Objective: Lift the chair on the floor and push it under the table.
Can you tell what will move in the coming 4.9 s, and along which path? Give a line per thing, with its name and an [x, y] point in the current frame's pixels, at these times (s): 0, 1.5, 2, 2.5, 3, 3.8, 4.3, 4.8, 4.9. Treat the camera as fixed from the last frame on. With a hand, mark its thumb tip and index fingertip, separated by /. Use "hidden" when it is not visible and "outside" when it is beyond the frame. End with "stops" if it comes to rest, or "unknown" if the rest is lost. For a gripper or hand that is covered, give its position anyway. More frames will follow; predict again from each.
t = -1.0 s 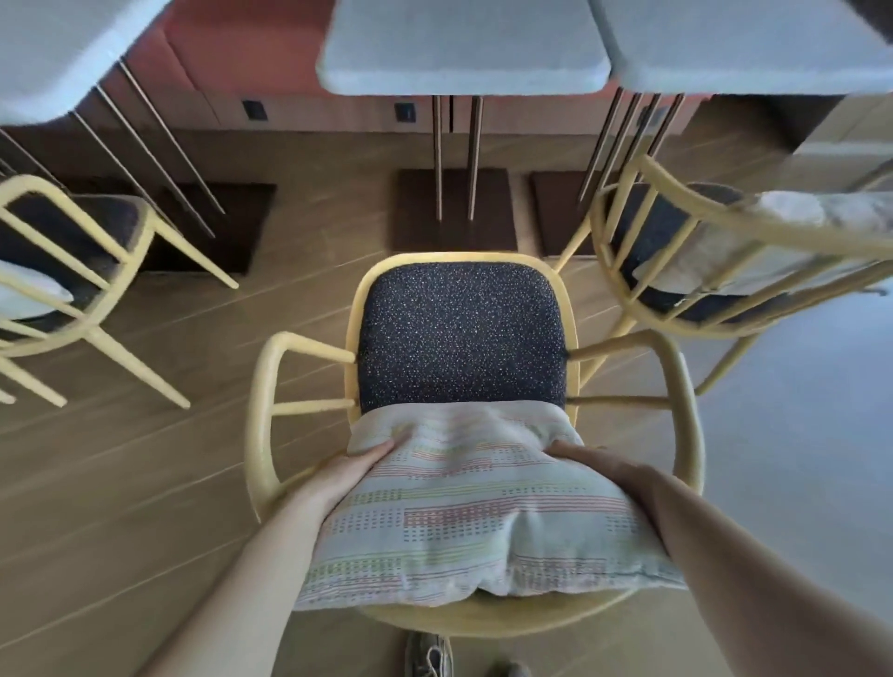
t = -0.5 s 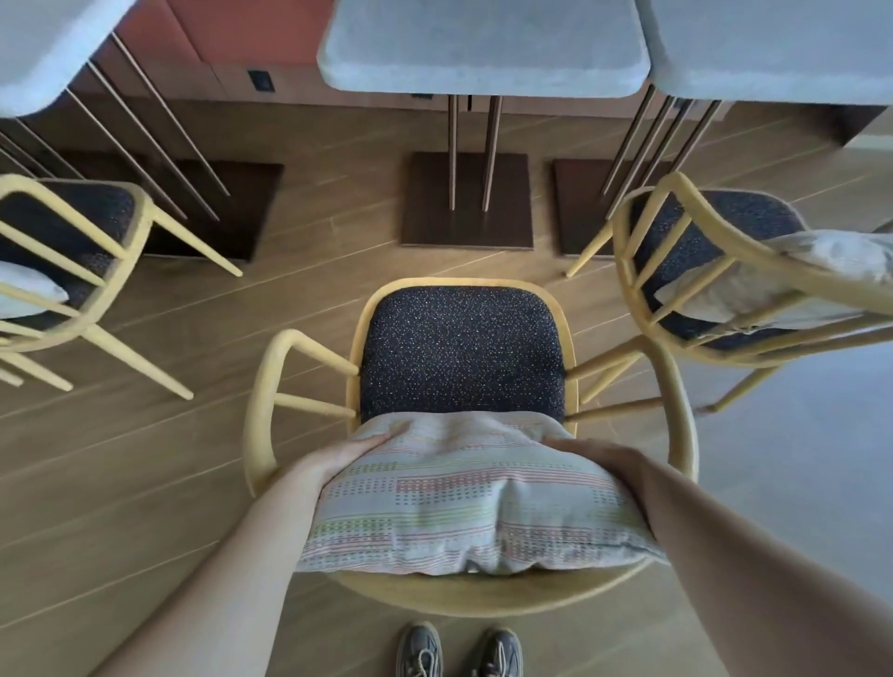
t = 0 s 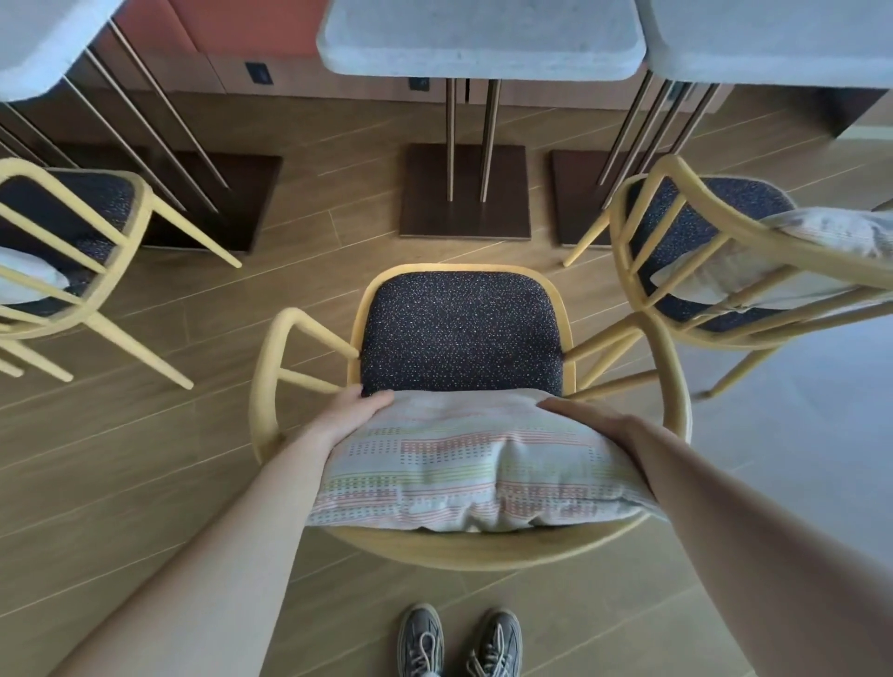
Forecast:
wooden armchair with dark speckled seat: [463, 377] [458, 272] [458, 227] [456, 218] [454, 217] [453, 214] [455, 240] stops
pastel striped cushion: [474, 461] [463, 283] [458, 211] [451, 191] [451, 192] [445, 190] [449, 226] [459, 228] [464, 229]
left hand: [397, 393]/[384, 393] [439, 343]/[441, 326] [440, 258]/[442, 249] [431, 240]/[429, 233] [438, 242]/[431, 235] [434, 240]/[429, 235] [436, 282]/[431, 271] [449, 288]/[442, 275] [455, 288]/[449, 274]
right hand: [533, 405]/[550, 430] [500, 335]/[496, 334] [479, 259]/[487, 256] [470, 240]/[481, 240] [461, 248]/[483, 247] [470, 240]/[478, 240] [485, 279]/[489, 281] [489, 281]/[499, 283] [496, 281]/[506, 280]

